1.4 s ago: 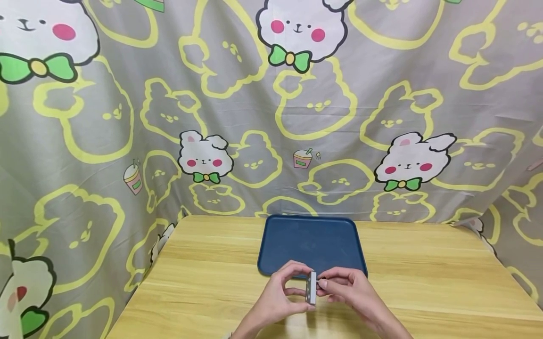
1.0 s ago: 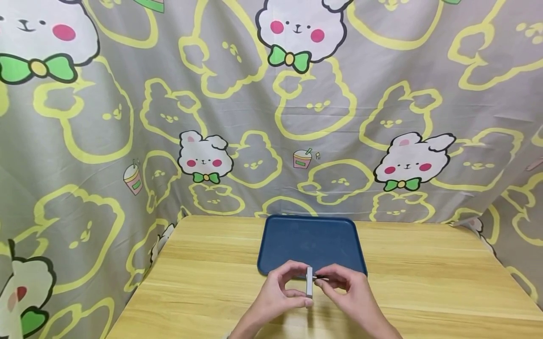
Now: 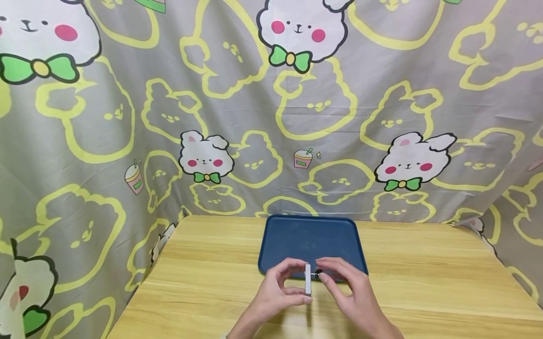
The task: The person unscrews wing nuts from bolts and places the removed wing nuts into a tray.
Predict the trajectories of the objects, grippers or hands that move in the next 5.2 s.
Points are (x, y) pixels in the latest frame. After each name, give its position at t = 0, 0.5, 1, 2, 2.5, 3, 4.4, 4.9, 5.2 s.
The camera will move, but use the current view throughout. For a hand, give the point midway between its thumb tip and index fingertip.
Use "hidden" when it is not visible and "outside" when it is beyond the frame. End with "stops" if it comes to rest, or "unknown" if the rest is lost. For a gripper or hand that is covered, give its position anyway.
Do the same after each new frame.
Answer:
black wing nut: (319, 275) (322, 286) (322, 279) (318, 273) (322, 282) (323, 277) (321, 282) (322, 277) (320, 276)
right hand: (319, 273) (321, 281) (318, 282) (319, 273) (321, 279) (319, 281) (320, 280) (318, 281) (316, 285)

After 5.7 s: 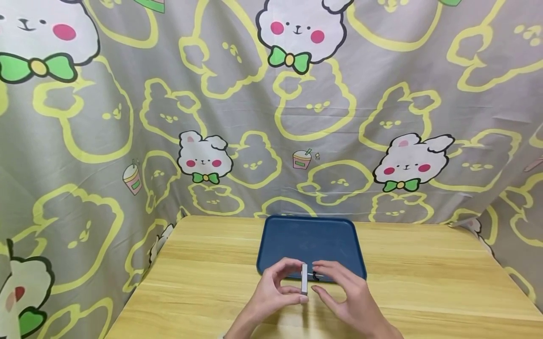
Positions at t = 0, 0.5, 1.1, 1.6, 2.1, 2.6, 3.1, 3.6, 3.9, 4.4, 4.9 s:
right hand: (314, 279) (320, 278) (318, 283) (315, 287) (322, 269) (319, 280) (318, 283) (318, 287) (315, 283) (321, 276) (320, 280)

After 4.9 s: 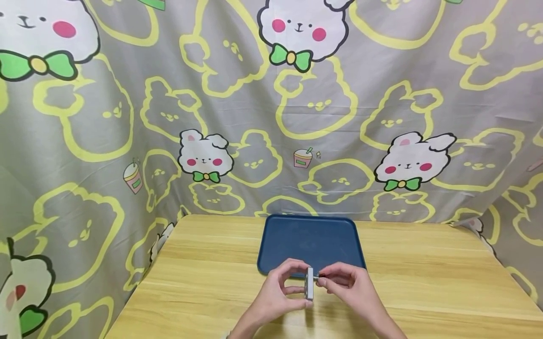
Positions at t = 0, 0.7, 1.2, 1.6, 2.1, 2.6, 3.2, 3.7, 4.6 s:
right hand: (321, 279) (319, 286) (324, 269) (321, 279) (319, 279) (319, 285) (322, 270) (321, 282) (318, 286)

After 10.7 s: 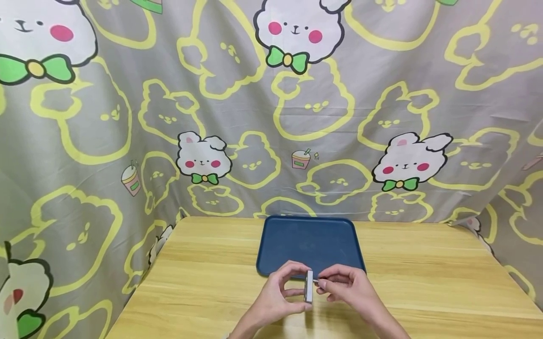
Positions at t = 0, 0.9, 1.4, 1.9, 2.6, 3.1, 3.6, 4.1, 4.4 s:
right hand: (321, 282) (317, 286) (322, 272) (322, 281) (318, 282) (318, 286) (324, 271) (321, 283) (320, 280)

